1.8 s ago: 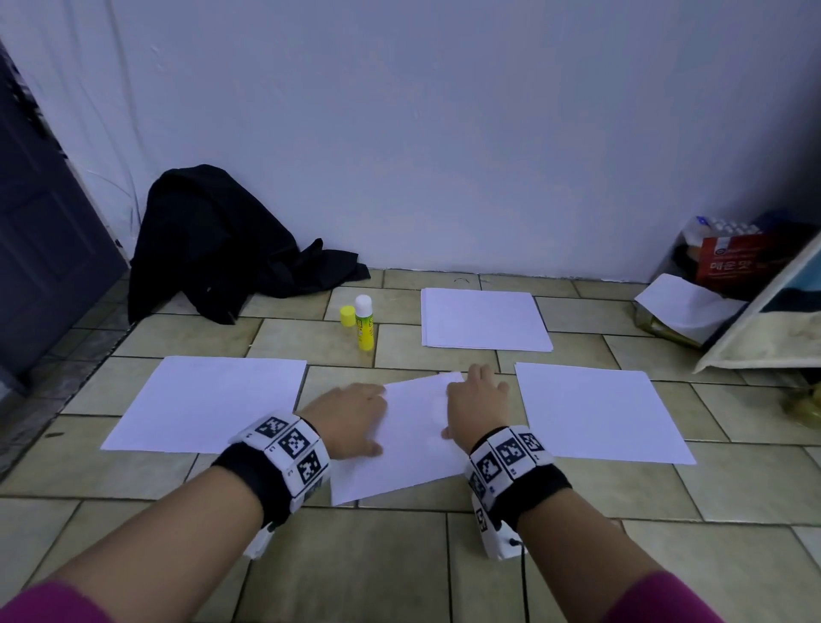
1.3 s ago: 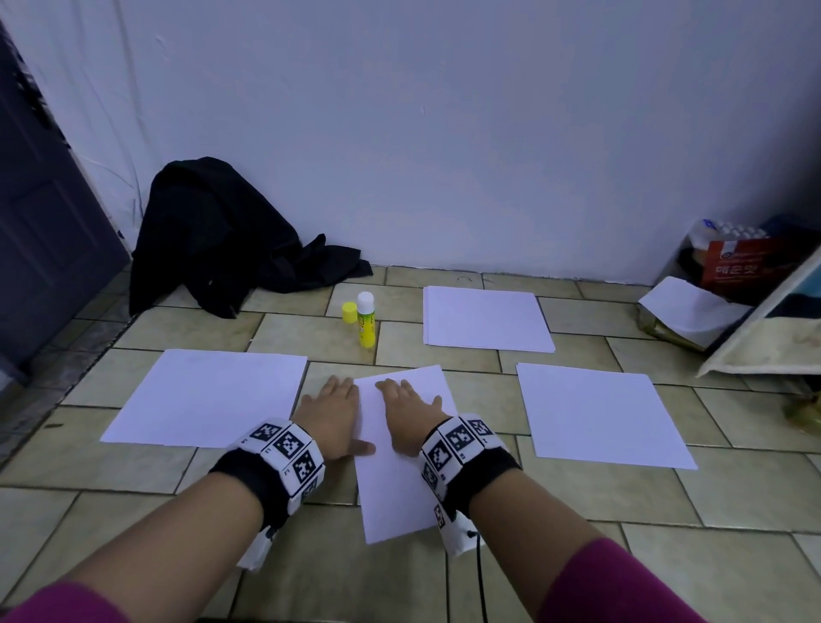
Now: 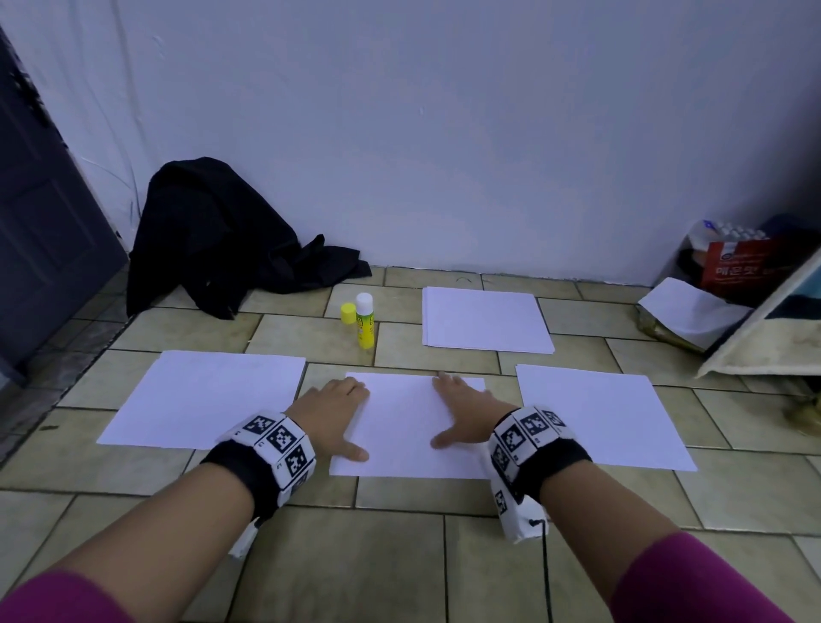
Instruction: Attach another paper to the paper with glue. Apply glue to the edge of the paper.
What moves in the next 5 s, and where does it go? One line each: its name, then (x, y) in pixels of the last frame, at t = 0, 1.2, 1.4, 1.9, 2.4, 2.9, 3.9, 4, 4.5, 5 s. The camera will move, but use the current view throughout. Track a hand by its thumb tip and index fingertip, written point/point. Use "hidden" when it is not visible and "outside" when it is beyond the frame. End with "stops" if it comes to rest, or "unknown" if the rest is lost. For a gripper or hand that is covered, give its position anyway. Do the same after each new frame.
white glued paper sheet: (410, 425) (467, 376) (500, 305) (484, 314) (483, 317) (490, 316) stops
white paper sheet: (205, 397) (205, 397) (205, 397) (205, 397) (205, 397) (205, 397) (206, 396) (204, 398) (248, 379) (400, 433)
left hand: (367, 453)/(367, 385) (364, 463)/(351, 380) (361, 466)/(365, 373) (359, 467)/(386, 374) (357, 468)/(386, 375) (356, 469)/(386, 376) (278, 445)/(246, 385) (273, 437)/(245, 384) (314, 379)/(304, 372) (444, 449)/(427, 429)
right hand: (430, 442)/(436, 373) (532, 384)/(512, 367) (562, 331)/(548, 310) (536, 319)/(518, 310) (536, 335)/(518, 328) (478, 369)/(507, 335) (489, 496)/(519, 390) (488, 497)/(518, 390) (490, 495)/(517, 389) (485, 470)/(516, 395)

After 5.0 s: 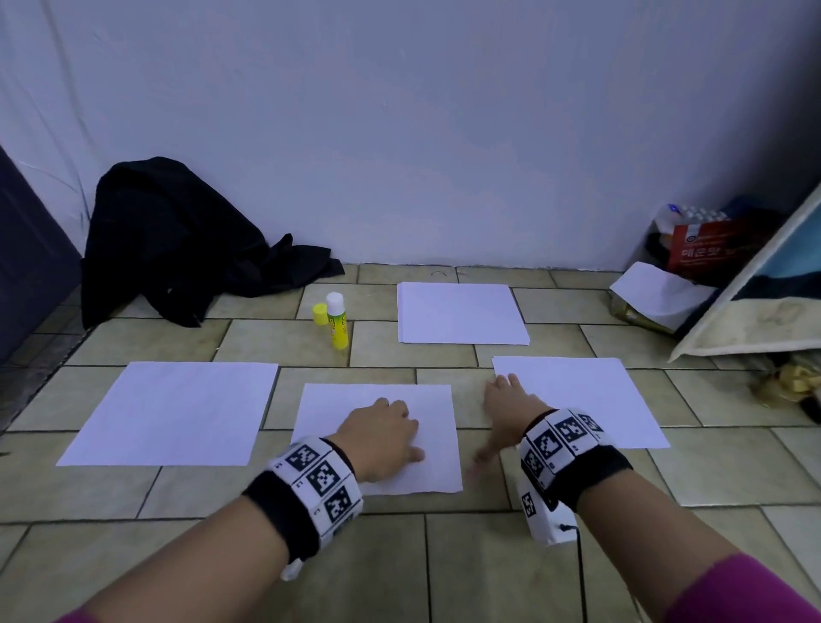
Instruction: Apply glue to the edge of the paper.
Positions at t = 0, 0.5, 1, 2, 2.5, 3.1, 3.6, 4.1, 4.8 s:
white paper sheet: (377, 434) (378, 436) (379, 436) (385, 417) (384, 426) (386, 425) (386, 426) (385, 426) (374, 425)
yellow glue stick: (337, 321) (337, 321) (354, 316) (440, 354) (484, 381) (432, 330) (400, 349) (469, 409) (449, 333)
left hand: (423, 447)/(406, 427) (390, 459)/(412, 417) (390, 461)/(406, 426) (408, 436)/(403, 385) (373, 421)/(407, 396) (378, 431)/(373, 398) (377, 430)/(373, 393) (372, 424)/(376, 391) (394, 428)/(396, 393)
right hand: (466, 464)/(494, 386) (352, 327)/(367, 309) (348, 298)/(355, 308) (434, 363)/(435, 344) (473, 393)/(475, 372) (430, 336)/(429, 319) (401, 350)/(394, 335) (468, 411)/(457, 395) (448, 334)/(450, 320)

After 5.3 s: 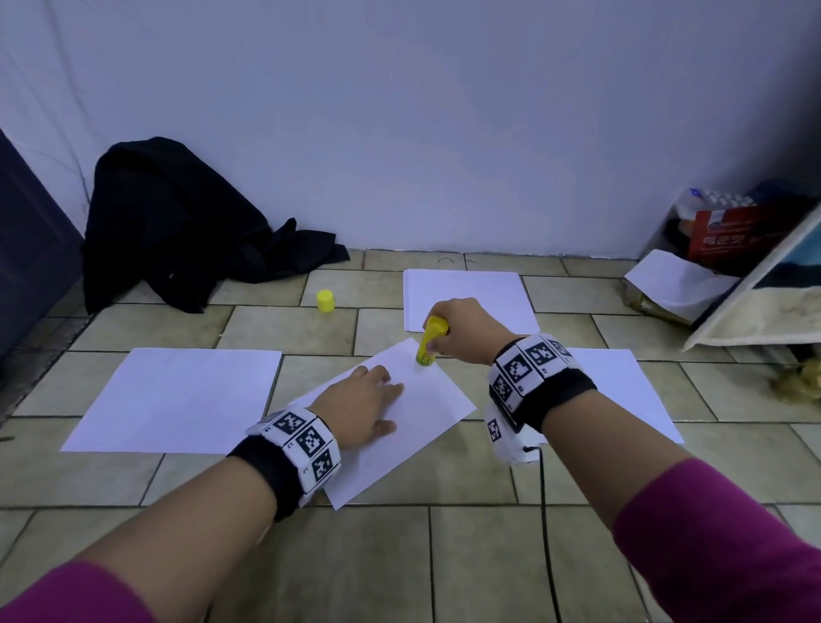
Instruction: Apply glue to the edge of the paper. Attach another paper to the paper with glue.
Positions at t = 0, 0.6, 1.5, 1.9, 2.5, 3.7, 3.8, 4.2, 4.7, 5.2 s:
white paper sheet: (378, 415) (384, 428) (383, 423) (397, 419) (409, 428) (389, 397) stops
white paper sheet: (609, 392) (609, 392) (609, 392) (609, 392) (609, 392) (609, 392) (609, 392) (609, 392) (589, 398) (612, 318)
yellow glue stick: (430, 342) (479, 360) (387, 329) (444, 380) (481, 330) (340, 308) stops
left hand: (398, 420)/(405, 381) (378, 420)/(385, 380) (386, 425)/(384, 384) (349, 395)/(376, 373) (354, 403)/(369, 372) (361, 442)/(349, 367) (363, 447)/(348, 367) (360, 454)/(346, 366) (361, 449)/(349, 369) (364, 449)/(348, 368)
right hand: (430, 342)/(428, 326) (473, 358)/(476, 343) (387, 332)/(388, 314) (443, 381)/(436, 362) (488, 333)/(498, 323) (342, 322)/(349, 294) (349, 320)/(365, 276) (484, 397)/(514, 330) (524, 431)/(550, 362) (588, 332)/(607, 328)

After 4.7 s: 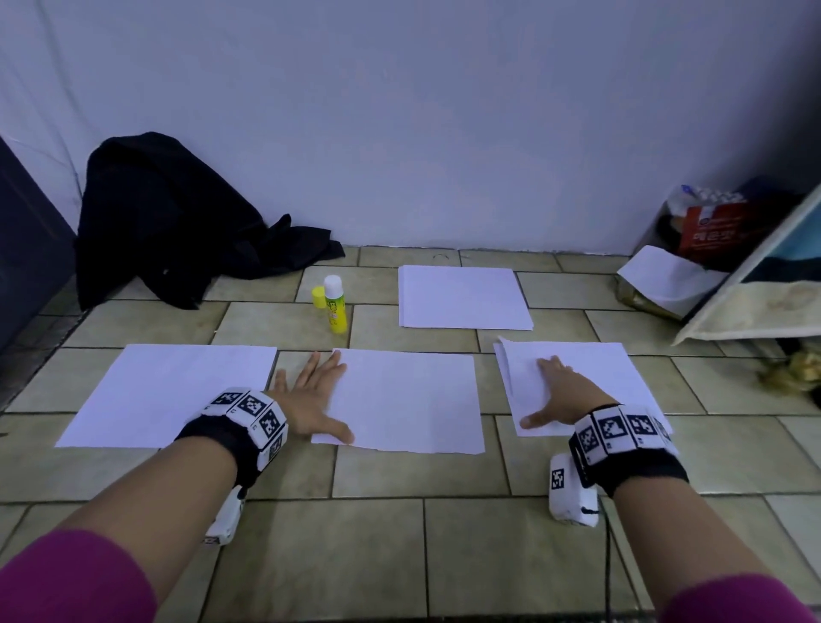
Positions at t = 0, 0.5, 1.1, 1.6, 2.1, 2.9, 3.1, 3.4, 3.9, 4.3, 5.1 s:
white paper sheet: (577, 387) (594, 308) (431, 385) (431, 384) (431, 386) (424, 389) (423, 388) (425, 388) (421, 393) stops
right hand: (518, 425)/(544, 356) (580, 326)/(598, 322) (392, 390)/(403, 370) (383, 391)/(395, 368) (384, 395)/(394, 371) (367, 407)/(387, 369) (368, 404)/(387, 367) (367, 404)/(388, 367) (363, 411)/(378, 381) (360, 416)/(378, 388) (368, 430)/(381, 386)

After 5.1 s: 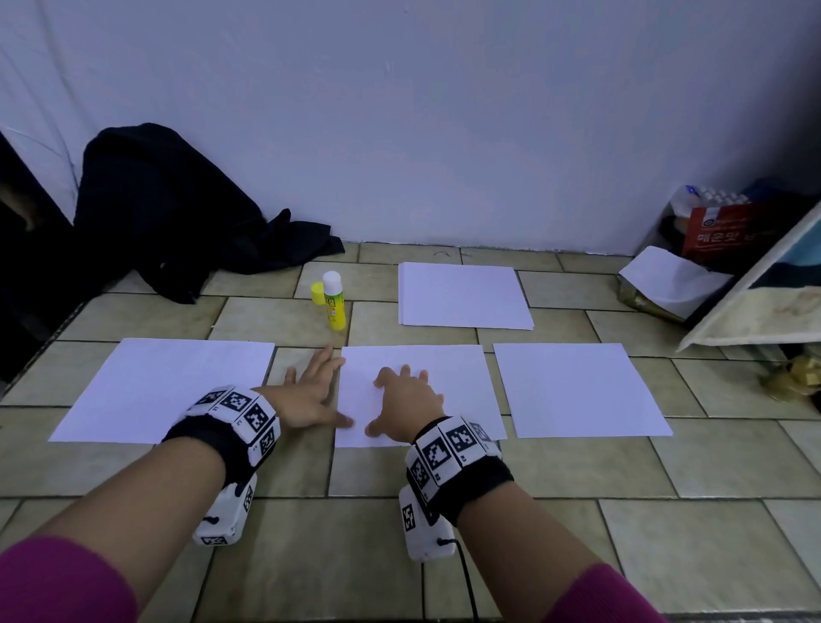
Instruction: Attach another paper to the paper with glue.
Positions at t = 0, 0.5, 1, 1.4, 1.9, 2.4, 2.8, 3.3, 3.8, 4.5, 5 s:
white paper sheet: (418, 394) (418, 393) (415, 394) (414, 394) (410, 426) (398, 433) (401, 432) (401, 436) (404, 399) (397, 394) (396, 435)
left hand: (355, 429)/(342, 359) (340, 440)/(343, 353) (337, 435)/(341, 349) (334, 441)/(342, 348) (374, 431)/(374, 404) (356, 431)/(352, 362) (357, 426)/(347, 360) (365, 413)/(350, 373) (349, 432)/(332, 359) (348, 437)/(324, 363) (354, 409)/(339, 385)
right hand: (365, 428)/(379, 384) (368, 429)/(384, 377) (386, 417)/(399, 343) (435, 404)/(468, 344) (395, 400)/(424, 372) (330, 433)/(346, 360) (405, 385)/(416, 356) (408, 398)/(416, 373) (352, 427)/(353, 370) (415, 356)/(417, 337) (406, 402)/(396, 372)

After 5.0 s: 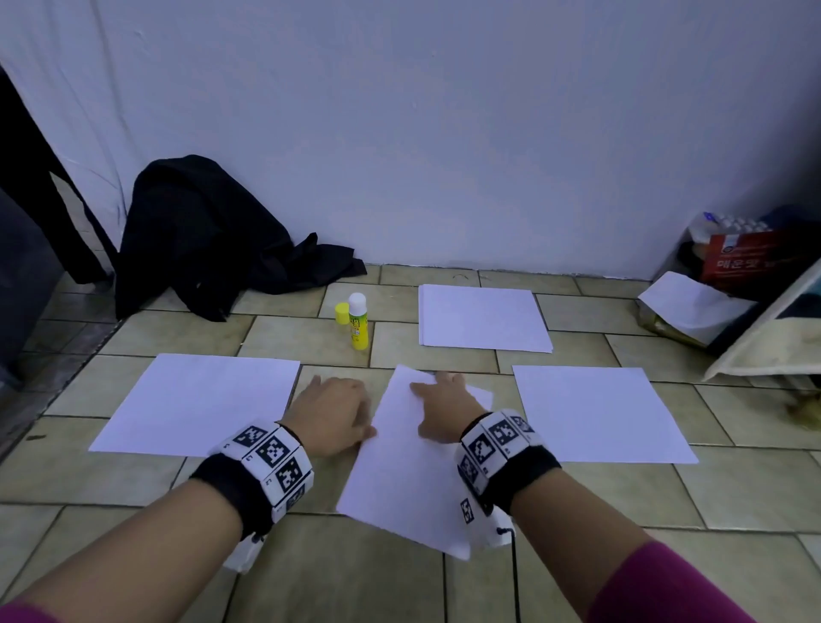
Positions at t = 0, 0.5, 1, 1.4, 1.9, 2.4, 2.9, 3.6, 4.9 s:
white paper sheet: (417, 455) (425, 452) (424, 452) (433, 439) (415, 427) (420, 423) (452, 396) (487, 309) (484, 317)
left hand: (377, 427)/(362, 404) (384, 453)/(375, 381) (380, 452)/(374, 380) (373, 419)/(354, 417) (369, 448)/(360, 394) (369, 451)/(361, 378) (367, 462)/(356, 376) (368, 459)/(354, 370) (369, 459)/(354, 368)
right hand: (428, 422)/(417, 392) (401, 442)/(384, 387) (441, 407)/(446, 377) (410, 437)/(419, 409) (455, 441)/(476, 371) (461, 415)/(484, 357) (503, 409)/(490, 391) (525, 315)/(516, 304) (494, 485)/(532, 393)

